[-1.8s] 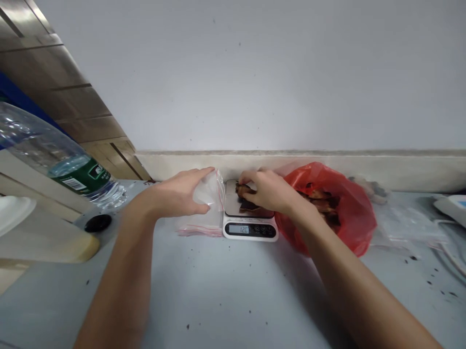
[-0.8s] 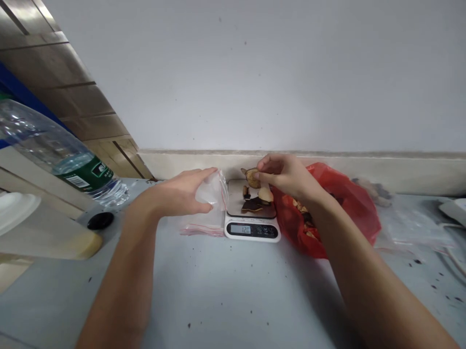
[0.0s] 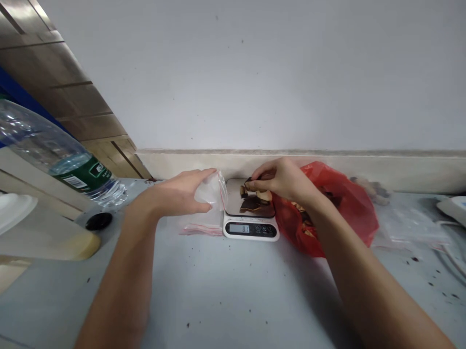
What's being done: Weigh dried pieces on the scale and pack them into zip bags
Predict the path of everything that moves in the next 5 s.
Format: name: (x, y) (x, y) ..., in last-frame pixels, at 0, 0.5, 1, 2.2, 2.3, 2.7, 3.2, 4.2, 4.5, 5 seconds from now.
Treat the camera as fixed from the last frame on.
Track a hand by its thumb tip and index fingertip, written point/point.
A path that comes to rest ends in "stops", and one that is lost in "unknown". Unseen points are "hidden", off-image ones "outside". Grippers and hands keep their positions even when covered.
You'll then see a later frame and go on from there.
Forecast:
clear zip bag: (211, 195) (211, 195) (216, 198) (219, 202) (219, 203) (225, 203) (221, 202) (217, 197) (212, 202) (218, 198)
bunch of dried brown peel pieces: (255, 201) (255, 201) (255, 201) (253, 194) (253, 195) (246, 191) (239, 184) (199, 216) (193, 218) (212, 217)
small dark dried peel piece: (249, 185) (253, 169) (290, 179) hidden hidden hidden hidden hidden hidden hidden
left hand: (209, 205)/(212, 170) (208, 206)/(211, 171) (214, 209)/(218, 174) (218, 213)/(225, 180) (219, 216)/(226, 181) (228, 215)/(238, 186) (243, 217)/(242, 184) (228, 209)/(227, 178) (222, 214)/(224, 185) (239, 210)/(240, 175)
right hand: (248, 186)/(251, 188) (259, 171)/(256, 170) (297, 180)/(293, 170) (261, 201)/(251, 202) (261, 201)/(255, 206) (252, 197)/(236, 198) (237, 201)/(234, 175) (257, 200)/(240, 200) (262, 193)/(249, 196) (250, 187)/(237, 194)

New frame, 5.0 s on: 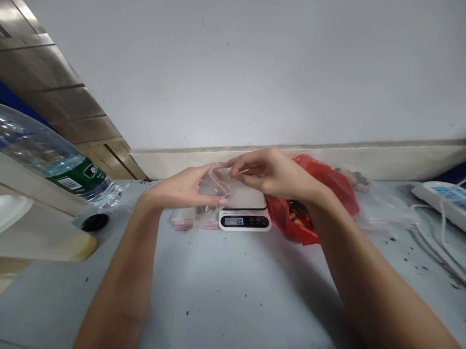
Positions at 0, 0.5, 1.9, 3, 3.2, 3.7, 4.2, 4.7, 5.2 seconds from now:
clear zip bag: (211, 192) (235, 181) (250, 195) (242, 190) (242, 190) (273, 187) (345, 190) (395, 192) (395, 192)
bunch of dried brown peel pieces: (206, 209) (236, 198) (247, 208) (235, 204) (236, 204) (256, 203) hidden hidden hidden
left hand: (231, 202)/(232, 170) (227, 179)/(230, 156) (241, 169)/(236, 186) (218, 166)/(213, 178) (218, 167)/(214, 178) (269, 151)/(275, 161) (311, 209)/(314, 216) (298, 207)/(302, 215) (281, 203)/(285, 213)
right hand: (241, 180)/(228, 186) (237, 163)/(259, 166) (246, 169)/(250, 176) (260, 165)/(267, 169) (263, 166)/(276, 171) (266, 191)/(270, 198) unknown

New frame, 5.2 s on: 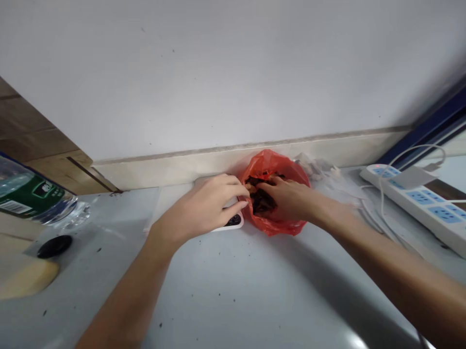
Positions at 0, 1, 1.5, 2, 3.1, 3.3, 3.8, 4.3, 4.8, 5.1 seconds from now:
clear zip bag: hidden hidden hidden hidden hidden hidden hidden (170, 219) (171, 184) (170, 191)
bunch of dried brown peel pieces: hidden hidden (276, 191) (226, 182) (214, 193) stops
small dark dried peel piece: hidden hidden hidden hidden hidden (260, 189) (227, 175) hidden hidden hidden
left hand: (244, 201)/(249, 210) (237, 202)/(246, 207) (232, 197)/(240, 201) (188, 204)/(192, 193) (183, 219)/(181, 214) (186, 216)/(184, 210) (186, 213)/(185, 207) (169, 233)/(178, 219) (160, 186)/(163, 179) (174, 179)/(161, 164)
right hand: (267, 208)/(255, 190) (276, 197)/(259, 187) (286, 187)/(270, 190) (235, 177)/(222, 183) unknown

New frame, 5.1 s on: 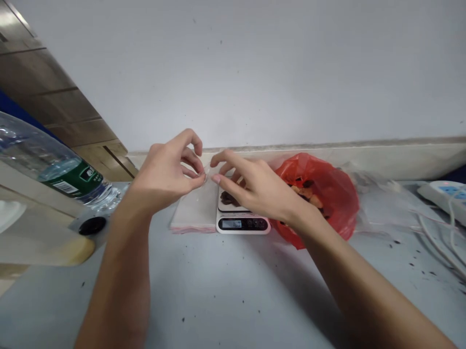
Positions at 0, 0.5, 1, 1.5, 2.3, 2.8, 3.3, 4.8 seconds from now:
clear zip bag: (204, 187) (228, 172) (204, 189) (208, 196) (217, 196) (209, 190) (200, 193) (234, 193)
bunch of dried brown peel pieces: (229, 198) (229, 198) (229, 198) (233, 197) (235, 188) (201, 211) hidden (227, 214)
left hand: (210, 176)/(198, 159) (238, 189)/(230, 146) (215, 205)/(211, 169) (216, 214)/(216, 181) (240, 214)/(238, 184) (235, 203)/(229, 177) (215, 206)/(211, 182) (228, 161)/(226, 175)
right hand: (210, 179)/(207, 175) (234, 179)/(218, 171) (233, 189)/(233, 169) (248, 198)/(233, 198) (238, 192)/(220, 192) (223, 168)/(223, 172) (241, 193)/(230, 201) (239, 166)/(238, 163)

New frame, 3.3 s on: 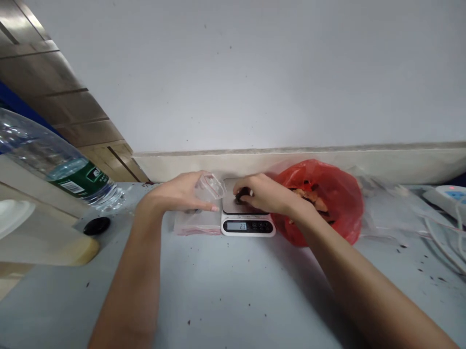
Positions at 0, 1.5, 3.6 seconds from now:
clear zip bag: (207, 194) (246, 195) (408, 197)
left hand: (221, 208)/(216, 184) (237, 163)/(235, 176) (323, 216)/(321, 219)
right hand: (246, 195)/(235, 202) (248, 168)/(247, 165) (388, 202)/(364, 179)

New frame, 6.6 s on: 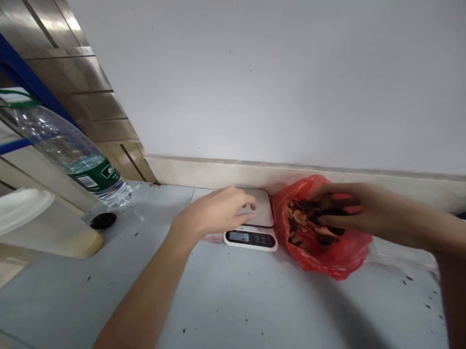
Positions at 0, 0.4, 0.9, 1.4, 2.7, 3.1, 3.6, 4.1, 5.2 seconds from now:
bunch of dried brown peel pieces: (320, 206) (248, 200) (252, 204) (252, 204) (249, 208) stops
tan dried peel piece: hidden hidden hidden hidden (310, 211) (307, 206) (264, 196) (254, 201) hidden
left hand: (249, 214)/(252, 213) (218, 217)/(218, 209) (223, 229)/(217, 217) (245, 245)/(249, 228) (251, 205)/(249, 208) (231, 217)/(226, 216) (229, 223)/(222, 224) (216, 229)/(218, 226) (199, 221)/(208, 228)
right hand: (316, 213)/(305, 206) (251, 205)/(239, 204) (308, 214)/(319, 223) (300, 219)/(304, 223) (321, 210)/(319, 213) (316, 205)/(308, 206) (275, 196)/(266, 195) (266, 201)/(257, 201) unknown

